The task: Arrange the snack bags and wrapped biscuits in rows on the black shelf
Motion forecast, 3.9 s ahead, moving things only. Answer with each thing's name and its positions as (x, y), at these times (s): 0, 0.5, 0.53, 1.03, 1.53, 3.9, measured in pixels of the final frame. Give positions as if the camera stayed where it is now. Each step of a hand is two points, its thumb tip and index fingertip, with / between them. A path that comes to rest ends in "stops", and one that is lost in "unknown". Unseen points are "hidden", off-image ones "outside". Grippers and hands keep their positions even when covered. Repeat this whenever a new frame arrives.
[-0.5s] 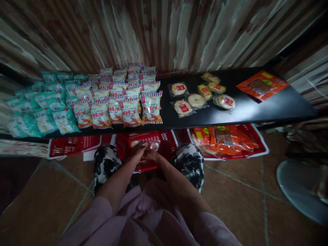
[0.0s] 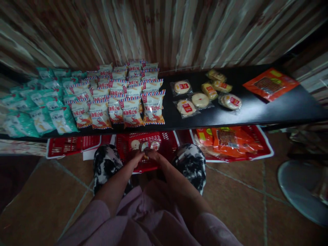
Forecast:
white and orange snack bag with striped edges: hidden hidden hidden (145, 146) (141, 145) (146, 156)
left hand: (147, 152)/(147, 152) (147, 148)/(146, 149) (147, 148)/(146, 149) (149, 152)/(146, 151) (148, 152)/(143, 147) (143, 149)/(145, 145)

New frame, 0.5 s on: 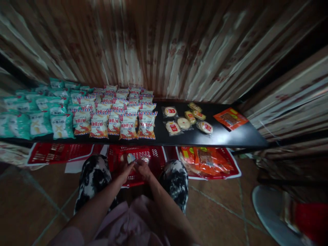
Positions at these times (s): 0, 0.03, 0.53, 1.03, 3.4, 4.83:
white and orange snack bag with striped edges: hidden hidden (136, 159) (132, 157) (137, 166) (136, 162)
right hand: (135, 165)/(134, 162) (135, 165)/(134, 162) (138, 170)/(137, 165) (137, 170)/(137, 162) (141, 165)/(141, 163) (145, 163)/(147, 158)

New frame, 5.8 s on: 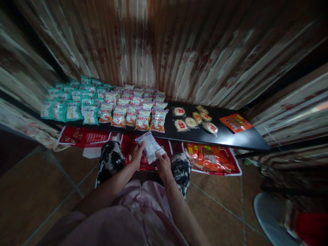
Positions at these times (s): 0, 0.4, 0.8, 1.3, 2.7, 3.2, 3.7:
left hand: (145, 142)/(145, 143) (153, 147)/(150, 146) (149, 146)/(146, 145) (150, 148)/(147, 147) (148, 147)/(147, 147) stops
right hand: (156, 151)/(157, 149) (157, 151)/(158, 149) (158, 152)/(163, 148) (156, 154)/(156, 147) (153, 155)/(155, 148) (152, 155)/(152, 147) (149, 155)/(156, 145)

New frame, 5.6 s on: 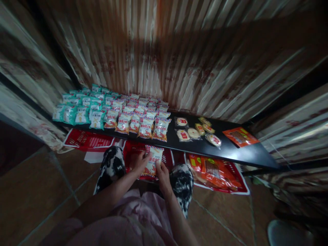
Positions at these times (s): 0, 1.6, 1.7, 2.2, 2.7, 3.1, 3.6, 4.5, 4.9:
white and orange snack bag with striped edges: (153, 161) (149, 152) (148, 152) (144, 148) (141, 147) (142, 149) (143, 148) (137, 145) (139, 144)
right hand: (157, 161)/(153, 161) (150, 158)/(150, 155) (149, 156)/(149, 154) (144, 153)/(146, 150) (141, 152)/(142, 149) (143, 154)/(143, 152) (143, 154)/(144, 152) (138, 151)/(139, 147) (139, 149)/(140, 147)

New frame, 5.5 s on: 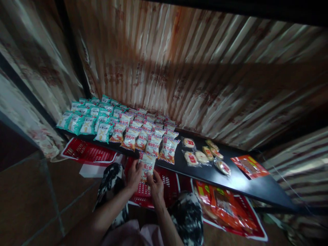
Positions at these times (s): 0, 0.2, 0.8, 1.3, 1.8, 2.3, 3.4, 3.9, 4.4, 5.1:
white and orange snack bag with striped edges: (147, 166) (148, 168) (149, 164) (147, 158) (150, 156) (158, 159) (172, 157) (172, 155) (173, 153) (173, 149)
left hand: (142, 162)/(142, 163) (143, 163)/(143, 163) (143, 162)/(143, 158) (142, 157)/(141, 153) (146, 156)/(144, 152) (153, 159)/(151, 155) (167, 163)/(164, 154) (169, 160)/(165, 153) (169, 157)/(166, 151) (168, 154)/(166, 147)
right hand: (149, 174)/(149, 168) (151, 174)/(150, 168) (150, 170)/(150, 165) (150, 164)/(150, 160) (154, 162)/(153, 159) (161, 166)/(161, 162) (177, 164)/(175, 161) (175, 162)/(176, 158) unknown

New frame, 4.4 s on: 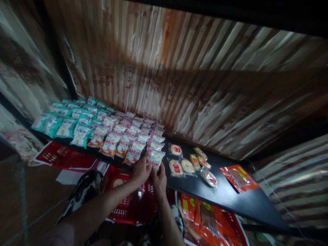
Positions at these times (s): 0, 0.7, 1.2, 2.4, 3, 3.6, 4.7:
left hand: (149, 165)/(148, 158) (149, 161)/(148, 153) (147, 165)/(147, 152) (143, 177)/(147, 165) (141, 172)/(147, 164) (137, 156)/(135, 146) (146, 163)/(147, 152)

